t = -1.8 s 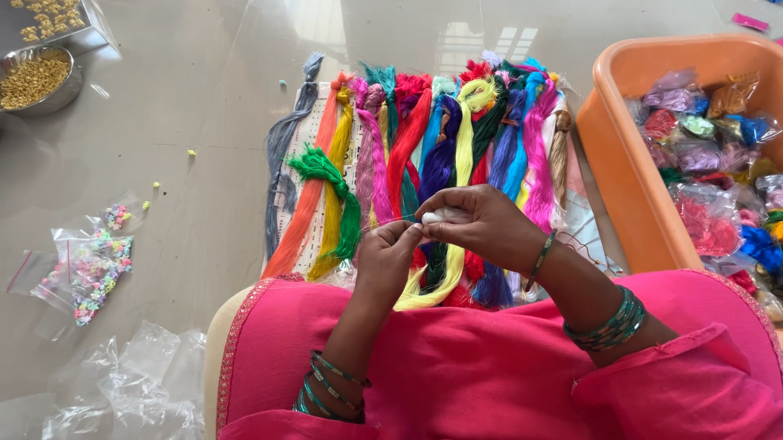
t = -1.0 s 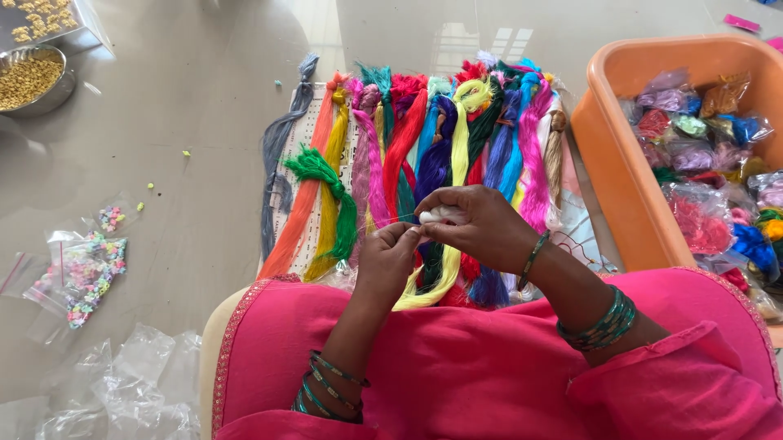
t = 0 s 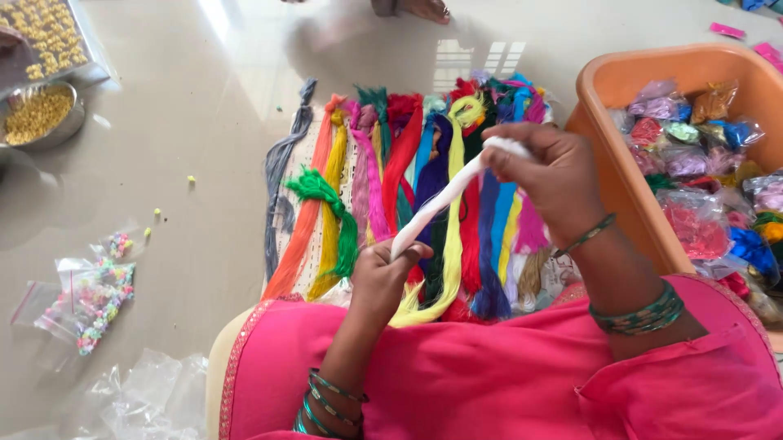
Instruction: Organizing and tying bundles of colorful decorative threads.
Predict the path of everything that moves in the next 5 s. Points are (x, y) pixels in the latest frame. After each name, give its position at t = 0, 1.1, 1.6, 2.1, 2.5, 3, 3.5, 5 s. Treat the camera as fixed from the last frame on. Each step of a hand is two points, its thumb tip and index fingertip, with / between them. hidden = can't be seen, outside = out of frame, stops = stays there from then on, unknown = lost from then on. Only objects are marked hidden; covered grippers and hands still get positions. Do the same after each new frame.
white thread skein: (443, 199) (437, 247) (480, 199) (502, 206) (467, 250) (450, 196) (393, 201) (386, 196)
royal blue thread skein: (751, 251) (751, 251) (751, 251) (751, 251) (751, 251) (751, 251) (751, 251) (720, 256)
left hand: (418, 247)/(426, 253) (449, 291)/(409, 212) (430, 260)/(441, 263) (437, 285)/(402, 241) (474, 273)/(441, 210) (435, 299)/(436, 306) (443, 307)/(402, 268) (439, 292)/(416, 264)
right hand: (493, 154)/(490, 137) (451, 234)/(437, 224) (533, 144)/(522, 125) (560, 119)/(555, 102) (464, 243)/(444, 229) (463, 117)/(454, 121) (455, 128)/(458, 119) (720, 243)/(732, 243)

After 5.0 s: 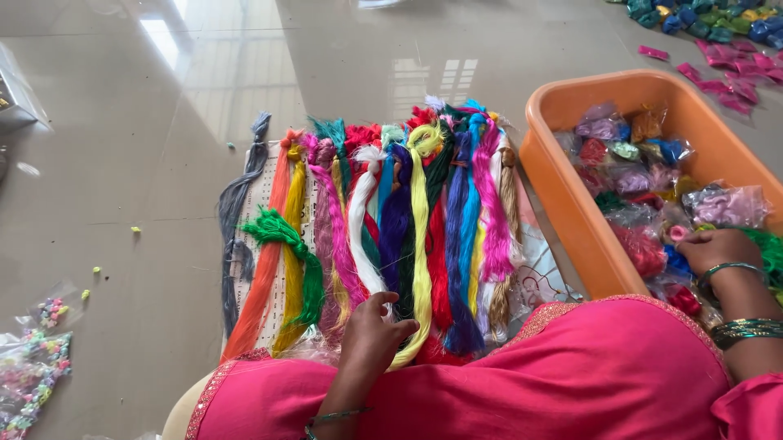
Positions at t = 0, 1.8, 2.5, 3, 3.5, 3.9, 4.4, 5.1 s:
royal blue thread skein: (677, 260) hidden (345, 296) (355, 291) (352, 292) (359, 292) (376, 302) (369, 300)
left hand: (416, 325)/(391, 296) (421, 318)/(398, 292) (326, 270)/(355, 250) (316, 269)/(355, 257) (345, 272)/(348, 268) (342, 273)/(330, 268) (386, 291)/(388, 284) (348, 278)/(358, 277)

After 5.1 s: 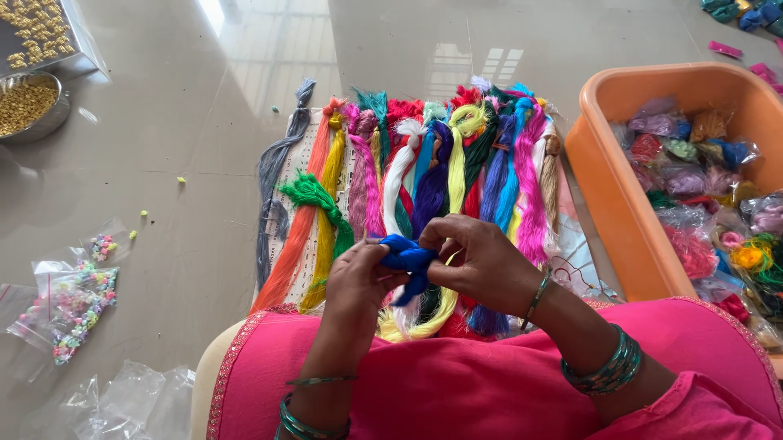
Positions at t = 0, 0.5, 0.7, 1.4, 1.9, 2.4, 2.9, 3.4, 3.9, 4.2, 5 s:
royal blue thread skein: (410, 259) (425, 259) (412, 252) (406, 244) (412, 243) (404, 245) (395, 228) (397, 231) (391, 231) (403, 244) (391, 278)
left hand: (380, 245)/(390, 246) (408, 252)/(412, 264) (384, 237)/(394, 244) (367, 229)/(391, 231) (396, 240)/(404, 236) (383, 240)/(396, 236) (374, 235)/(389, 226) (382, 236)/(391, 228) (388, 239)/(379, 234) (400, 248)/(392, 226) (361, 234)/(377, 233)
right hand: (432, 268)/(426, 250) (433, 255)/(430, 241) (429, 258)/(425, 242) (416, 277)/(416, 237) (422, 263)/(433, 240) (415, 257)/(428, 242) (413, 251)/(435, 245) (417, 251)/(407, 225) (423, 252)/(417, 237) (425, 251)/(420, 239) (436, 276)/(426, 265)

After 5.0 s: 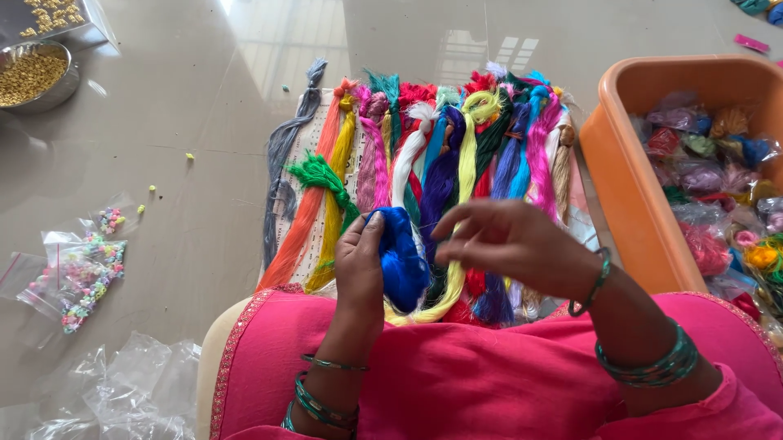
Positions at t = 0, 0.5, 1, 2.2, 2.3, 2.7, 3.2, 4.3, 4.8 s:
royal blue thread skein: (401, 259) (409, 251) (413, 248) (411, 251) (413, 251) (421, 247) (438, 245) (448, 203) (505, 203)
left hand: (374, 214)/(390, 214) (394, 215)/(402, 218) (404, 216)/(408, 217) (400, 221)/(405, 222) (403, 221)/(407, 221) (398, 221)/(408, 222) (417, 236)/(429, 230) (439, 256)/(442, 256) (441, 250)/(456, 264)
right hand: (449, 256)/(439, 246) (434, 226)/(425, 210) (422, 241)/(414, 207) (453, 206)/(456, 191) (439, 224)/(436, 224) (445, 206)/(433, 217) (453, 191)/(451, 199) (493, 169)/(478, 144) (588, 109)/(585, 95)

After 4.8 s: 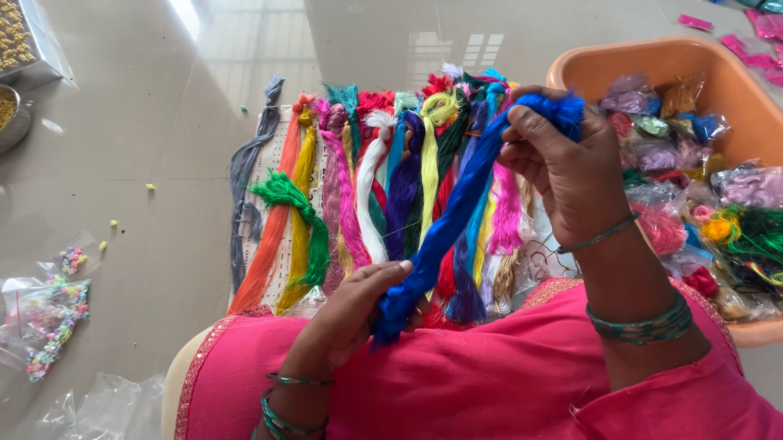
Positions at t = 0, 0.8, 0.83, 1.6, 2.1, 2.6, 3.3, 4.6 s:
royal blue thread skein: (458, 213) (392, 248) (388, 251) (389, 261) (383, 263) (383, 258) (395, 261) (368, 238)
left hand: (402, 265)/(420, 276) (382, 265)/(379, 227) (380, 263)/(378, 226) (372, 246)/(382, 248) (359, 243)/(366, 256) (360, 241)/(368, 248) (383, 252)/(384, 250) (349, 238)/(364, 236)
right hand: (525, 113)/(521, 100) (437, 223)/(431, 210) (432, 224)/(425, 212) (390, 252)/(385, 238) (394, 256)/(382, 246) (386, 264)/(387, 240) (400, 264)/(392, 240) (391, 255)/(389, 250)

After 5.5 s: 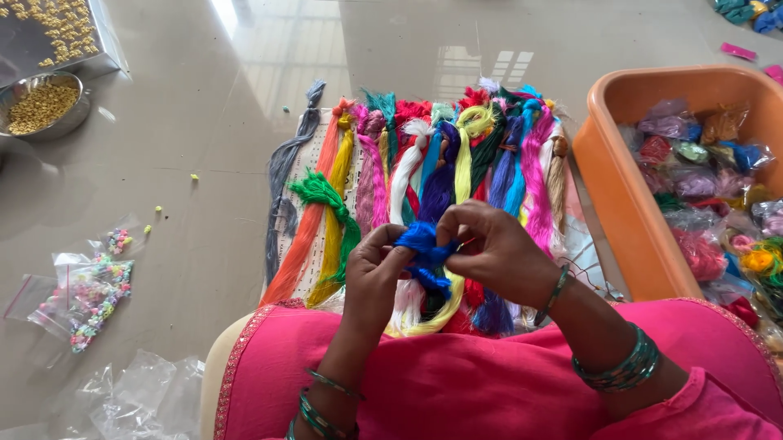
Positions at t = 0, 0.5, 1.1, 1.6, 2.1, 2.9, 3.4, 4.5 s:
royal blue thread skein: (425, 251) (414, 248) (391, 250) (321, 256) (415, 242) (505, 193) (591, 179) (504, 199)
left hand: (408, 245)/(415, 240) (393, 231)/(406, 236) (382, 223)/(389, 229) (239, 213)/(256, 206) (246, 257)/(254, 263) (412, 246)/(415, 228) (410, 256)/(403, 231) (482, 203)/(471, 152)
right hand: (447, 262)/(443, 247) (442, 267)/(434, 246) (448, 237)/(436, 225) (444, 296)/(440, 288) (531, 189)/(526, 182) (605, 161)/(599, 126) (670, 143)/(668, 95) (495, 214)/(488, 186)

